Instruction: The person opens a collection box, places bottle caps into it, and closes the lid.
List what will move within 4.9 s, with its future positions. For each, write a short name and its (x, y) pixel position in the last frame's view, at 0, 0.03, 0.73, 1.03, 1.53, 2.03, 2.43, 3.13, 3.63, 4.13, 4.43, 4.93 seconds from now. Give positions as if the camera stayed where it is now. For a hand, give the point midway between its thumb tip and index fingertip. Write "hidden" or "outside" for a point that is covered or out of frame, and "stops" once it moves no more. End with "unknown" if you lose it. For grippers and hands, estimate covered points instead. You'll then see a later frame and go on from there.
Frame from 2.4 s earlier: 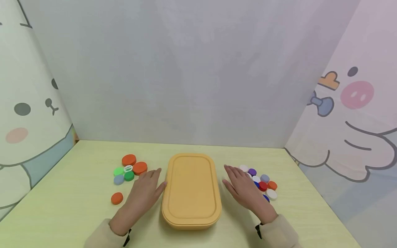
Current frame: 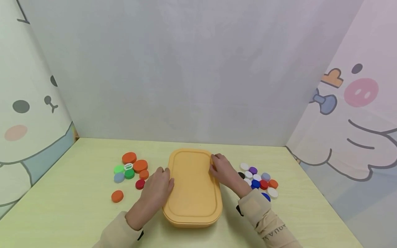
yellow plastic box lid: (192, 184) (192, 184) (189, 175) (186, 167) (186, 149) (193, 137) (189, 132) (190, 140) (191, 142) (191, 146) (191, 148) (191, 149)
left hand: (170, 182) (170, 182) (167, 165) (167, 152) (176, 133) (185, 131) (186, 131) (185, 138) (177, 144) (175, 147) (175, 151) (174, 155)
right hand: (211, 162) (211, 162) (214, 154) (214, 148) (214, 137) (217, 128) (216, 127) (212, 137) (216, 141) (215, 148) (215, 153) (214, 156)

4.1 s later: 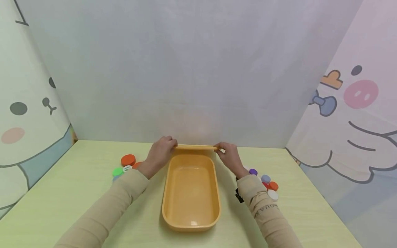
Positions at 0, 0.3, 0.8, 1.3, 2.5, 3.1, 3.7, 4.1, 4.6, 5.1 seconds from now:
yellow plastic box lid: (190, 147) (191, 149) (191, 151) (191, 151) (190, 154) (190, 155) stops
yellow plastic box: (191, 192) (191, 192) (191, 192) (192, 194) (191, 203) stops
left hand: (174, 149) (174, 153) (174, 157) (173, 158) (169, 161) (170, 163) (171, 171) (173, 174) (171, 173) (166, 165)
right hand: (215, 150) (215, 155) (214, 158) (213, 160) (211, 164) (211, 167) (215, 173) (215, 175) (216, 172) (228, 170)

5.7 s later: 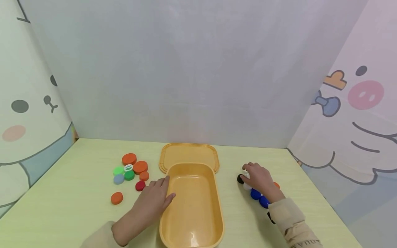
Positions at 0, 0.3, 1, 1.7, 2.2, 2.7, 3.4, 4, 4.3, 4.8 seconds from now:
black bottle cap: (240, 179) (240, 179) (241, 179) (241, 178) (236, 172) (218, 170) (198, 182) (198, 186) stops
right hand: (244, 176) (246, 179) (245, 181) (243, 181) (238, 176) (219, 174) (200, 186) (200, 190) (200, 190) (202, 181)

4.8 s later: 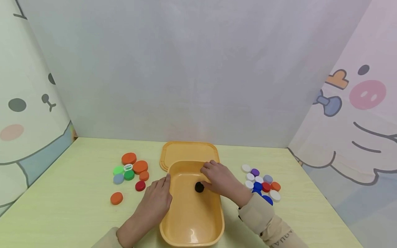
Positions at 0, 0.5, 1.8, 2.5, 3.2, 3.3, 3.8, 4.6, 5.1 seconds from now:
white bottle cap: (249, 185) (249, 185) (249, 185) (249, 184) (242, 179) (238, 178) (222, 177) (202, 194) (201, 197)
right hand: (203, 181) (222, 174) (251, 189) (252, 189) (244, 184) (241, 183) (223, 183) (204, 197) (204, 200)

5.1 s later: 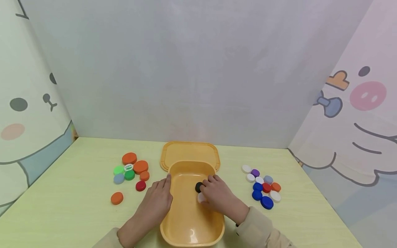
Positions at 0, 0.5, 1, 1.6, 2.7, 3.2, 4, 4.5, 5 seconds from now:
white bottle cap: (251, 178) (251, 178) (251, 178) (251, 178) (251, 178) (251, 178) (245, 173) (230, 170) (212, 177)
right hand: (204, 200) (204, 199) (211, 187) (231, 175) (252, 180) (253, 180) (246, 175) (231, 174) (213, 181)

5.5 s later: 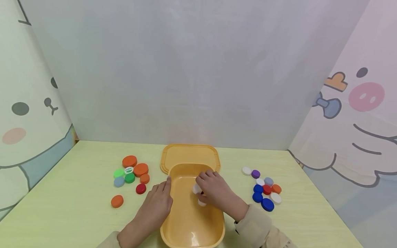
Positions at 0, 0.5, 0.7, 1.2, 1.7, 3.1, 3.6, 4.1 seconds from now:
white bottle cap: (197, 189) (192, 195) stops
right hand: (200, 192) (193, 197) (194, 198) (195, 197) (206, 184) (249, 172) stops

